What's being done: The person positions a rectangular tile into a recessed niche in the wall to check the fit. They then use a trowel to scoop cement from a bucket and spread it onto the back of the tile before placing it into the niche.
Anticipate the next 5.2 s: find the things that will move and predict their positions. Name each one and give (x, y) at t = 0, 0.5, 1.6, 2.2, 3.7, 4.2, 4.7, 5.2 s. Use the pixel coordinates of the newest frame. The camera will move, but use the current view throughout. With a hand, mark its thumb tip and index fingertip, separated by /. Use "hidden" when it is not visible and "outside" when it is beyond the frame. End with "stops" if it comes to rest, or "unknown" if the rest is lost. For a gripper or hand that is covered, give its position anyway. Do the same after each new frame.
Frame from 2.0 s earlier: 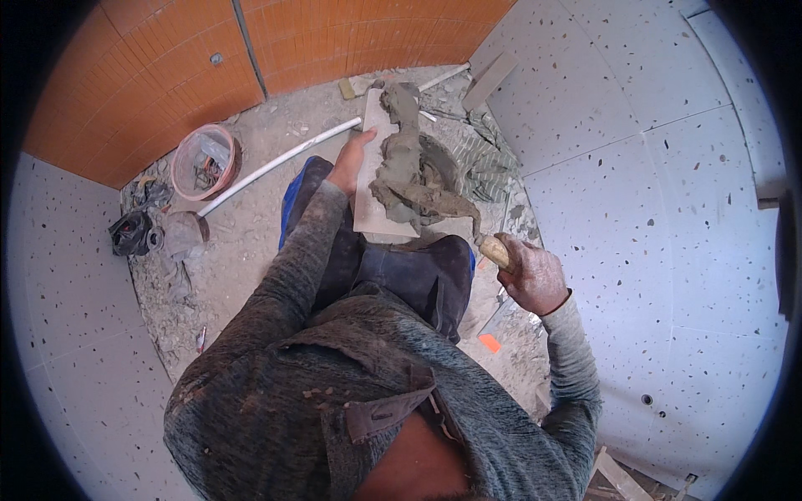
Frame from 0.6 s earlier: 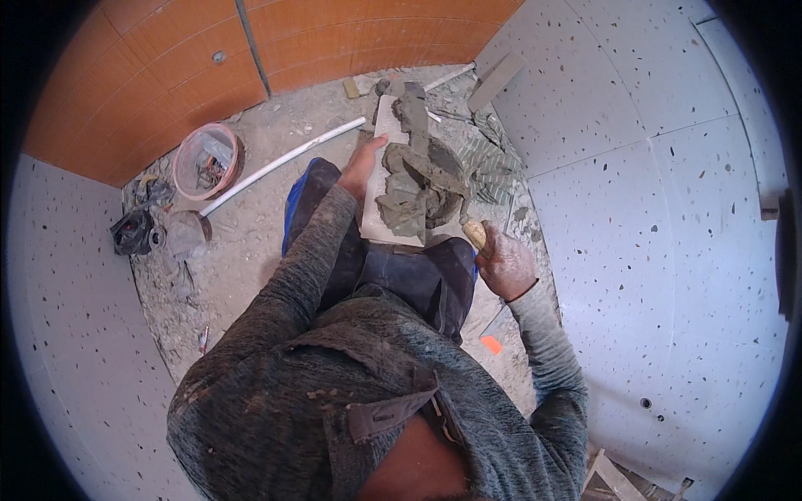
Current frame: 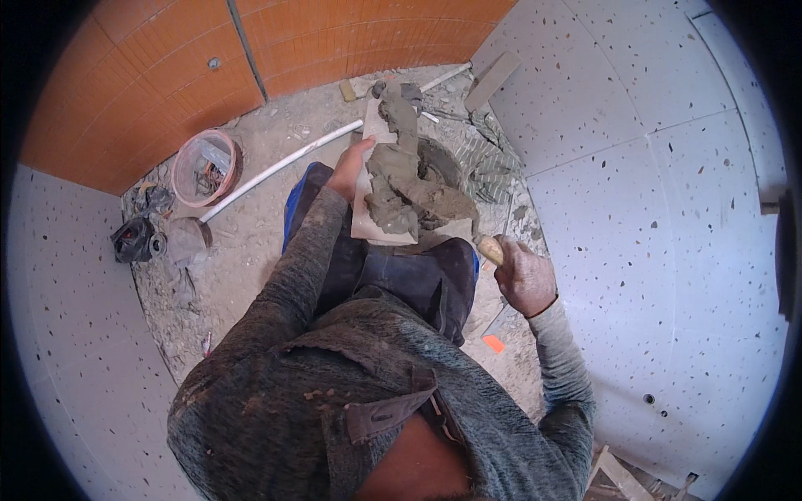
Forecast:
rectangular tile with cement: (387, 168) (394, 188) (397, 191) (397, 188) (391, 156) (392, 178) (377, 149) (594, 48)
wooden-handled trowel: (461, 215) (451, 179) (465, 171) (467, 194) (485, 213) (452, 161) (430, 200) hidden
left hand: (374, 136)/(387, 137) (381, 151)/(394, 153) (388, 155)/(403, 157) (388, 151)/(403, 153) (372, 131)/(388, 132) (376, 145)/(391, 146) (351, 123)/(373, 124) outside/(598, 25)
right hand: (498, 271)/(499, 240) (458, 225)/(471, 207) (480, 224)/(490, 199) (488, 251)/(495, 220) (487, 267)/(495, 235) (453, 215)/(469, 192) (434, 234)/(444, 224) (499, 196)/(492, 180)

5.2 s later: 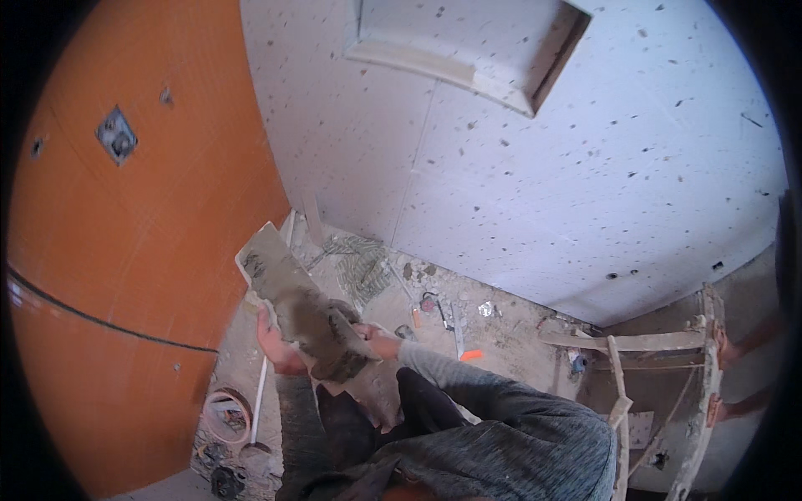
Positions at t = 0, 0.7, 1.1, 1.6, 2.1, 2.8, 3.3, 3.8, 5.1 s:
rectangular tile with cement: (298, 304) (480, 98) (472, 88) (469, 74) (480, 81) (501, 86) (510, 94) stops
left hand: (260, 305)/(289, 282) (430, 61)/(470, 68) (450, 78)/(445, 70) (471, 71)/(457, 57) (489, 71)/(481, 63) (510, 64)/(510, 54) (517, 79)/(511, 66) (517, 77)/(517, 61) (513, 85)/(516, 66)
right hand: (350, 345)/(344, 334) (541, 205)/(520, 192) (546, 156)/(530, 150) (513, 136)/(503, 134) (512, 148)/(504, 148) (506, 146)/(503, 146) (501, 135)/(497, 145) (497, 134)/(493, 145) (496, 134)/(489, 152)

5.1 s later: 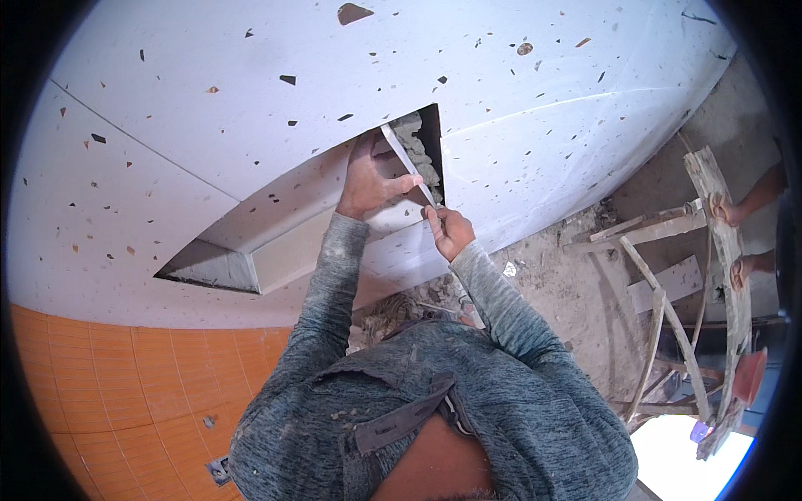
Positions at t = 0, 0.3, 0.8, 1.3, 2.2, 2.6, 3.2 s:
left hand: (416, 179)/(393, 128) (423, 174)/(395, 124) (432, 176)/(402, 128) (435, 177)/(405, 129) (436, 177)/(408, 132) (436, 178)/(406, 135) (435, 174)/(424, 141)
right hand: (428, 210)/(432, 222) (429, 210)/(432, 220) (428, 214)/(433, 220) (429, 214)/(432, 220) (433, 214)/(436, 219) (437, 212)/(435, 214) (419, 155)/(429, 149)

